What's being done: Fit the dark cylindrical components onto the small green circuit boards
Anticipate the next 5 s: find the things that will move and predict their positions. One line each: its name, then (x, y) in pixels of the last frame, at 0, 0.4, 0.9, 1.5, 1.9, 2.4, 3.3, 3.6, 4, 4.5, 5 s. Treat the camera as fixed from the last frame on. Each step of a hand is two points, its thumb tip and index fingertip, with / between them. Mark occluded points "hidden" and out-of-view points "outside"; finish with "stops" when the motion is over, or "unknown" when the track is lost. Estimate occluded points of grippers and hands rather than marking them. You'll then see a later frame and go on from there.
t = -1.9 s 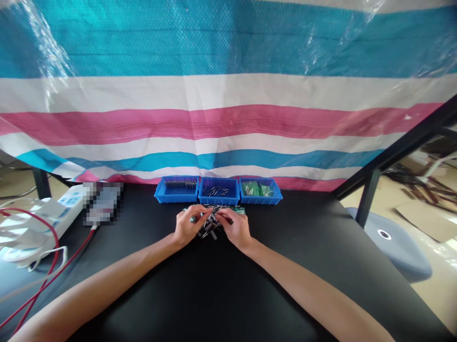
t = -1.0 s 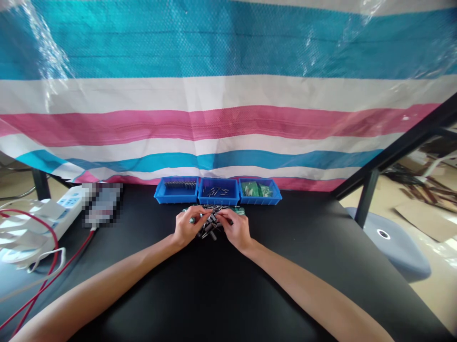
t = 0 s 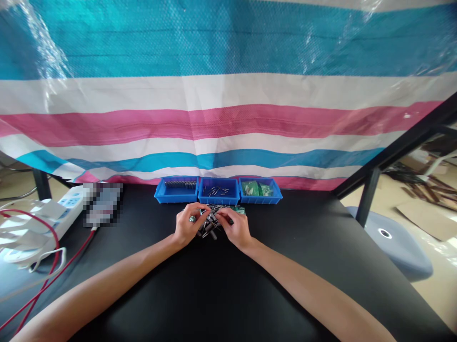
left hand: (207, 212)/(205, 208) (208, 214)/(205, 209) (208, 214)/(205, 209) (205, 214)/(203, 209) (204, 215)/(205, 211) (211, 215)/(214, 209) (203, 212)/(208, 210) (204, 210)/(208, 209) (204, 211)/(207, 210) (203, 211)/(207, 210) (211, 213)/(215, 211)
right hand: (217, 215)/(216, 216) (216, 215)/(215, 216) (217, 215)/(215, 216) (217, 215)/(216, 216) (219, 214)/(217, 214) (222, 215)/(215, 212) (216, 215)/(218, 226) (219, 213)/(220, 224) (220, 209)/(221, 218) (228, 227)/(228, 230) (223, 212)/(222, 211)

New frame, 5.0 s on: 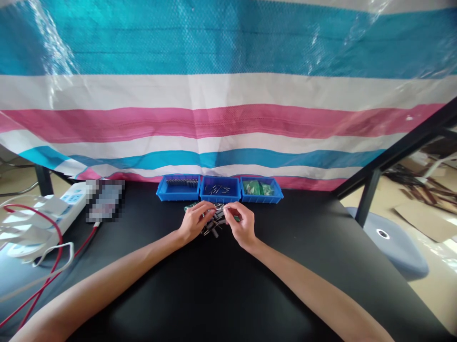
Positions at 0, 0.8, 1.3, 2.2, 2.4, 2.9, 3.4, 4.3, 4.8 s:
small green circuit board: (242, 209) (242, 209) (242, 209) (235, 212) (234, 213) (219, 206) (218, 209) (214, 204) (215, 204)
left hand: (213, 211)/(217, 209) (212, 213)/(214, 211) (207, 213)/(212, 211) (207, 210)/(212, 208) (207, 210)/(212, 208) (212, 210)/(212, 200) (214, 212)/(211, 212) (214, 210)/(208, 213) (214, 210)/(207, 216)
right hand: (226, 210)/(224, 210) (223, 213)/(219, 213) (216, 217)/(213, 219) (234, 213)/(236, 211) (238, 220)/(239, 216) (224, 205)/(221, 208) (220, 212)/(222, 216) (219, 209)/(219, 211) (219, 210)/(219, 213)

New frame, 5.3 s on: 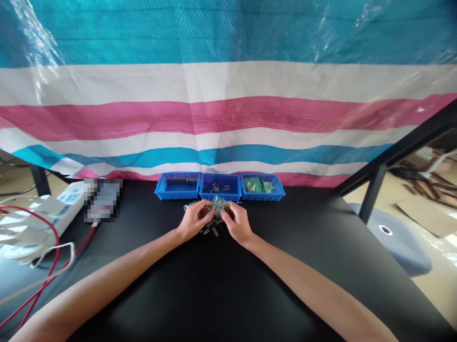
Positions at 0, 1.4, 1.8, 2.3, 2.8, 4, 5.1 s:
left hand: (213, 212)/(211, 210) (213, 211)/(205, 220) (212, 209)/(211, 209) (215, 212)/(211, 220) (214, 210)/(213, 208) stops
right hand: (222, 210)/(223, 216) (219, 213)/(216, 210) (220, 210)/(217, 210) (221, 210)/(222, 215) (221, 209)/(221, 213) stops

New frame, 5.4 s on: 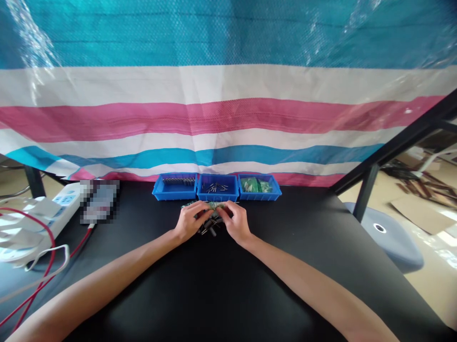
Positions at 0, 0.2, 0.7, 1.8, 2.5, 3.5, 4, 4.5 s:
small green circuit board: (216, 206) (216, 206) (215, 206) (210, 207) (212, 208) (261, 184) hidden hidden
left hand: (211, 210)/(211, 210) (211, 210)/(211, 210) (211, 211)/(211, 210) (209, 208)/(203, 215) (209, 207)/(203, 219) (206, 205)/(209, 213) (203, 212)/(208, 203) (207, 236)/(214, 209)
right hand: (218, 208)/(217, 212) (218, 209)/(218, 214) (219, 209)/(217, 213) (215, 213)/(214, 214) (218, 211)/(216, 215) (263, 181)/(261, 182) (222, 215)/(219, 210) (224, 214)/(223, 215)

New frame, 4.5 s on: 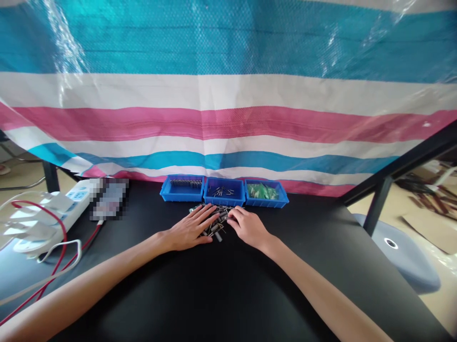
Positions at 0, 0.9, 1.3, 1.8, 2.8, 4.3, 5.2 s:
dark cylindrical capacitor: (224, 217) (225, 207) (222, 210) (222, 208) stops
left hand: (212, 240)/(220, 214) (220, 210)/(222, 203) (219, 212)/(220, 208) (218, 211)/(218, 208) (219, 211)/(220, 206) (218, 212)/(218, 206) (214, 208)/(219, 204)
right hand: (229, 219)/(228, 219) (228, 209)/(225, 205) (224, 212)/(221, 210) (228, 211)/(224, 210) (226, 212)/(223, 209) (224, 213)/(221, 209) (228, 210)/(223, 211)

